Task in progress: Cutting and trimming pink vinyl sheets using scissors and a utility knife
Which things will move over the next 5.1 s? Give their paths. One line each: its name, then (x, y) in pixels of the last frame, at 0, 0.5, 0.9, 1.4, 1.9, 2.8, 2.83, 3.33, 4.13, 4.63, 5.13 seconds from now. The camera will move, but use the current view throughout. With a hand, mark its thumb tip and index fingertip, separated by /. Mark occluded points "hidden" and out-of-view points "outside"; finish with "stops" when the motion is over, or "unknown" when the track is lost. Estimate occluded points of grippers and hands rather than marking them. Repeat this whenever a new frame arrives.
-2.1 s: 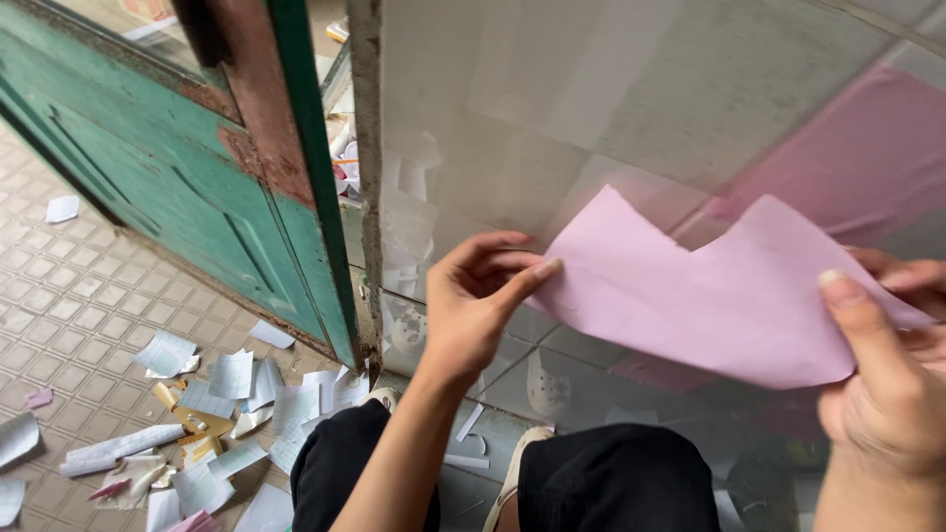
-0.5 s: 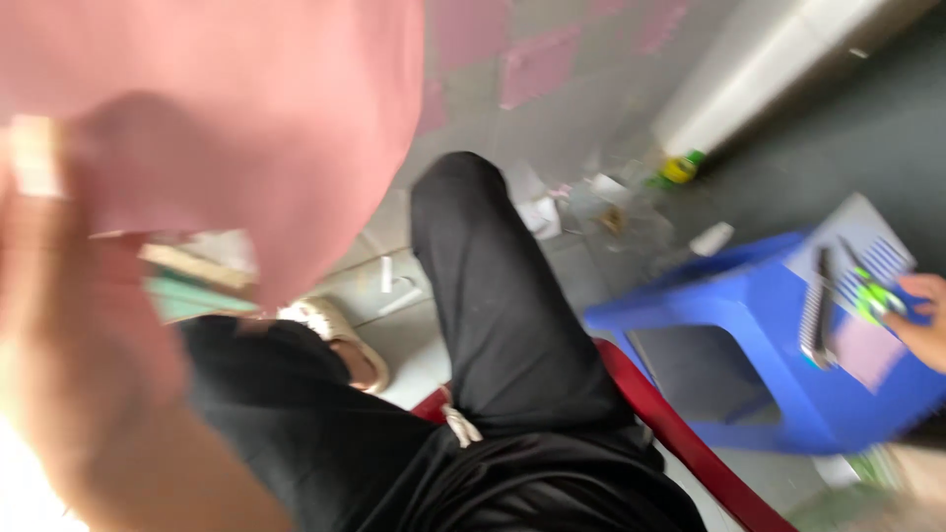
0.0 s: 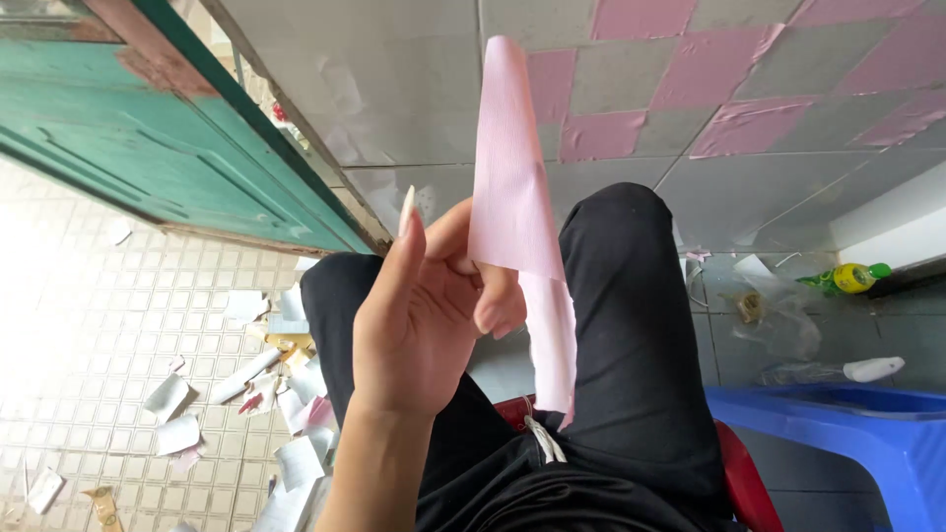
large pink vinyl sheet: (523, 229) (472, 228) (481, 294) (510, 221) (489, 297) (370, 385) (369, 386) (372, 386) (393, 341) stops
green-handled scissors: (939, 446) (728, 355) (513, 262) (593, 162) (649, 78) (458, 263) (456, 263) (459, 264) (473, 238) (486, 226) (476, 384)
left hand: (409, 210)/(527, 227) (444, 304)/(492, 241) (556, 345)/(523, 307) (577, 343)/(548, 313) (509, 425)/(536, 384) (281, 393)/(292, 391) (282, 395)/(292, 392) (259, 402)/(267, 414) (444, 249)/(437, 256) (441, 248)/(437, 242) (440, 244)/(432, 242)

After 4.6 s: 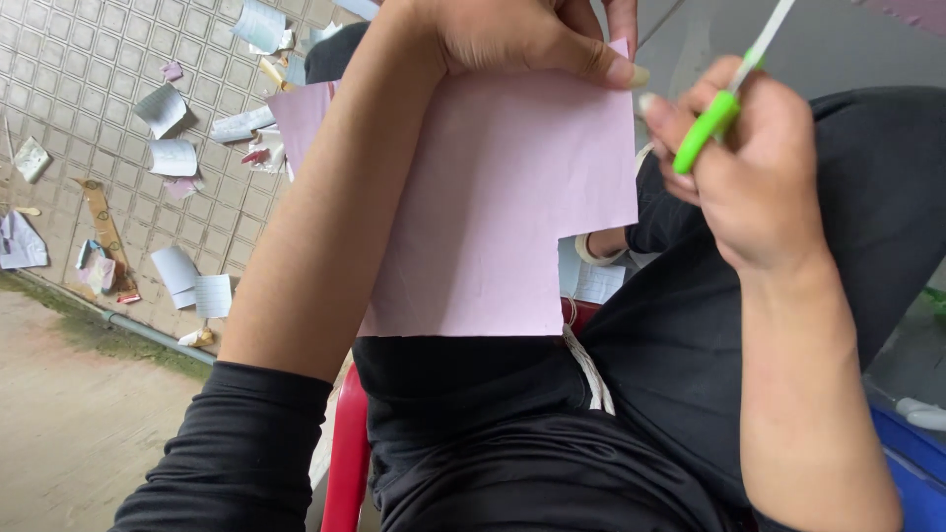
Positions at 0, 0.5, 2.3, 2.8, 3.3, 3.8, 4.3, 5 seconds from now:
green-handled scissors: (742, 74) (579, 330) (586, 284) (582, 282) (588, 277) (586, 262) (583, 262) (587, 255)
right hand: (649, 110)/(706, 128) (540, 367)/(553, 366) (542, 313)/(566, 345) (526, 316)/(563, 361) (554, 319)/(531, 287) (552, 302)/(540, 281) (539, 302)/(522, 277) (556, 294)/(542, 238)

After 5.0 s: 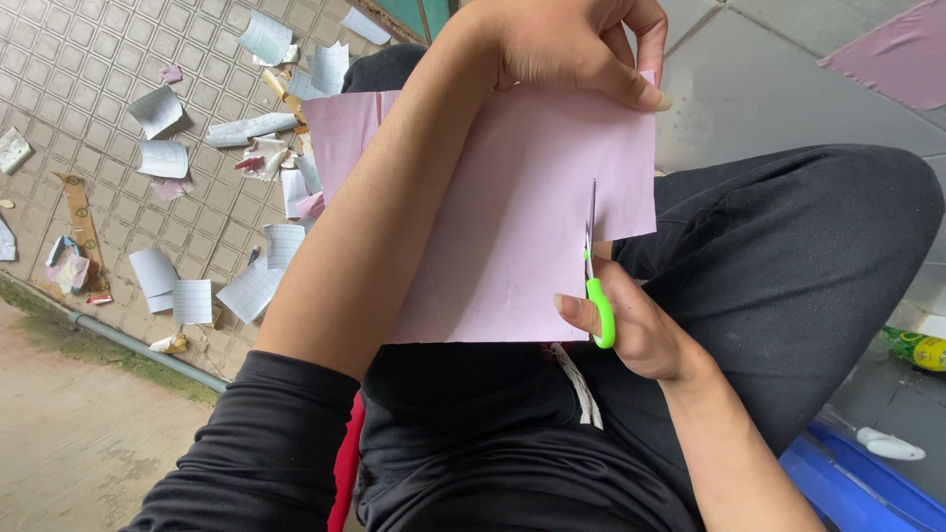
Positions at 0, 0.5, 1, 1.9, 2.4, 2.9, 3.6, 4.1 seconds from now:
green-handled scissors: (591, 265) (588, 249) (590, 254) (589, 254) (592, 244) (598, 219) stops
right hand: (562, 299)/(548, 248) (549, 284)/(530, 246) (551, 287)/(529, 258) (549, 285)/(533, 269) (553, 275)/(537, 231) (549, 245)/(523, 187) (544, 248)/(607, 265) (542, 253)/(534, 227)

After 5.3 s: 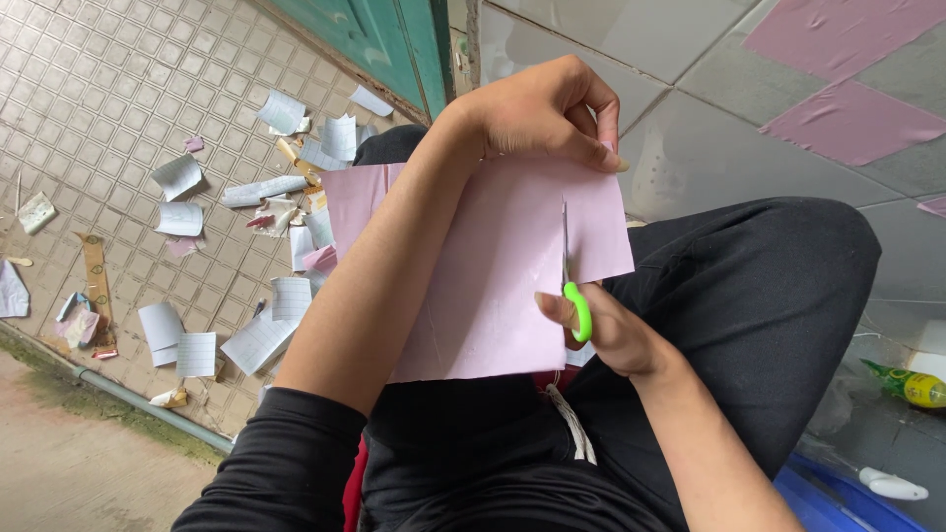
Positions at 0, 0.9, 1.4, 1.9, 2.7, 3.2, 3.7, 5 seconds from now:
green-handled scissors: (568, 270) (568, 231) (569, 244) (580, 360) (581, 310) (589, 268) (575, 240) (568, 227)
right hand: (540, 298)/(571, 332) (531, 258)/(564, 274) (531, 274)/(525, 254) (537, 404)/(527, 337) (547, 353)/(570, 338) (559, 297)/(576, 295) (542, 263)/(536, 258) (530, 248)/(519, 237)

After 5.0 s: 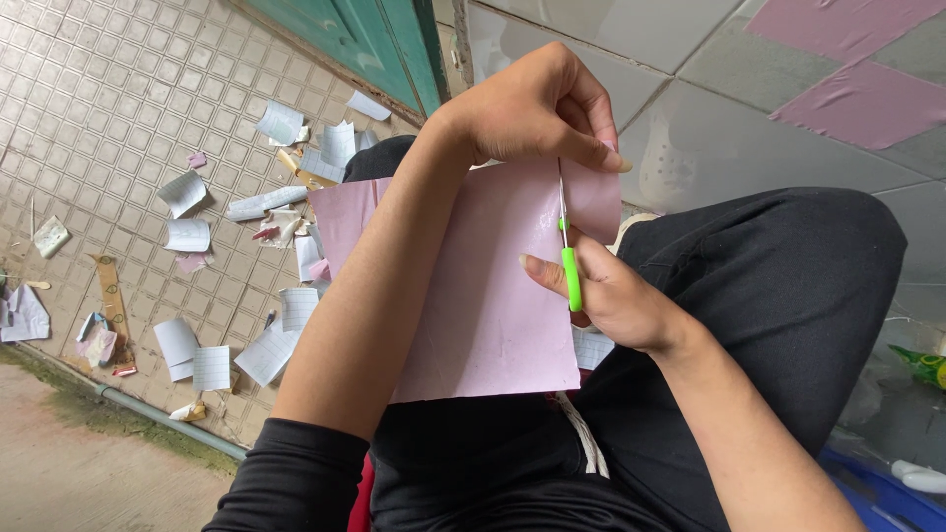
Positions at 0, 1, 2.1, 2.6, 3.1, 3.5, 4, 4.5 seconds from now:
large pink vinyl sheet: (467, 281) (466, 281) (472, 309) (538, 339) (510, 330) (478, 343) (440, 306) (447, 303)
green-handled scissors: (566, 236) (625, 290) (773, 195) (625, 219) (626, 209) (601, 214) (590, 203) (599, 204)
small pink vinyl strip: hidden (638, 165) (669, 191) (533, 202) (545, 174) (548, 161) stops
left hand: (618, 169)/(604, 165) (643, 103)/(617, 112) (599, 135)/(654, 38) outside outside unknown
right hand: (526, 261)/(516, 249) (575, 321)/(596, 320) (701, 214)/(722, 236) (562, 233)/(579, 248) (566, 210)/(586, 237) (549, 203)/(565, 247) (556, 198)/(560, 216) (556, 195)/(561, 215)

